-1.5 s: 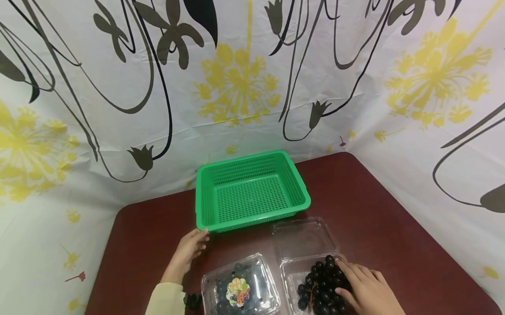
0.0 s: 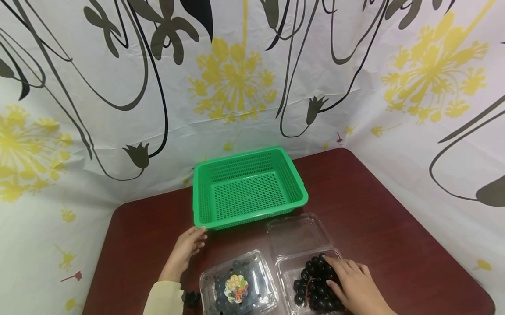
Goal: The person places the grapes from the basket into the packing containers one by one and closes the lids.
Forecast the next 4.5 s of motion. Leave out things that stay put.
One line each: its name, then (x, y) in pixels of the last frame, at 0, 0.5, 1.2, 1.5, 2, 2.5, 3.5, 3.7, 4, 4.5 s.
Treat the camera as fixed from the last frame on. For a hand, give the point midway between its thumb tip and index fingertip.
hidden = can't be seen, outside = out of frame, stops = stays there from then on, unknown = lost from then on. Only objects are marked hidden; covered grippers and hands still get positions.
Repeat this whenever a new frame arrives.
left hand: (210, 231) (210, 231) (210, 231) (210, 230) (220, 239) (255, 235) (274, 243) (270, 244) stops
right hand: (332, 271) (344, 276) (333, 275) (339, 271) (344, 258) (341, 232) (332, 235) (327, 235) (328, 237) (332, 246)

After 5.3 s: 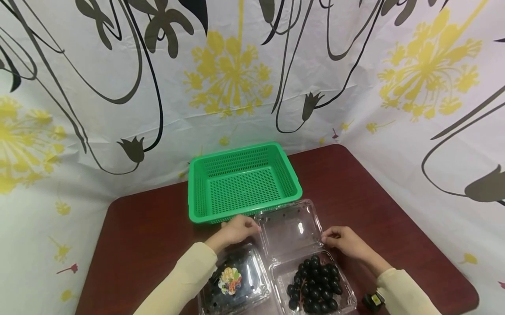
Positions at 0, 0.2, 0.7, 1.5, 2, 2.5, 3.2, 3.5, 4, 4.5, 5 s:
clear plastic clamshell container without label: (304, 260) (303, 258) (300, 254) (304, 261) (307, 270) stops
left hand: (264, 230) (264, 228) (265, 223) (270, 231) (280, 259) (287, 289) (286, 303) stops
right hand: (325, 240) (326, 237) (324, 226) (333, 220) (346, 236) (350, 256) (349, 274) (347, 280) (346, 288) stops

